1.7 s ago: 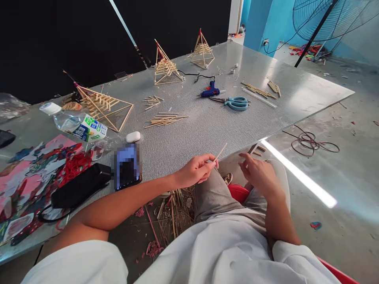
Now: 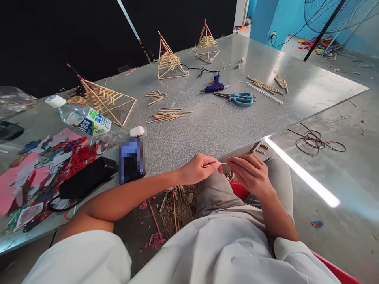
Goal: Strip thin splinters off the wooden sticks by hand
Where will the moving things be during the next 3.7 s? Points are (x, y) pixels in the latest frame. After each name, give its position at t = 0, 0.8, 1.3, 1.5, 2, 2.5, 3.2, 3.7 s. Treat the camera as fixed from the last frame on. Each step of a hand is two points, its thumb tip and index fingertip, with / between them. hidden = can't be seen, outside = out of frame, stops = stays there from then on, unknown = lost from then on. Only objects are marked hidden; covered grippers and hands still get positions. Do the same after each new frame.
thin wooden stick: (220, 164) (221, 160) (220, 151) (223, 153) (224, 156) (221, 161) (222, 160) (222, 164)
left hand: (221, 165)/(219, 175) (222, 162)/(221, 171) (221, 153)/(218, 164) (221, 155)/(218, 165) (224, 160)/(224, 165) (219, 160)/(223, 171) (224, 161)/(221, 167) (225, 166)/(221, 170)
right hand: (231, 166)/(225, 164) (231, 161)/(225, 159) (221, 166)/(219, 164) (254, 167)/(254, 162) (249, 158)/(247, 157) (233, 159)/(232, 165) (231, 163)/(228, 163) (226, 165)/(226, 166)

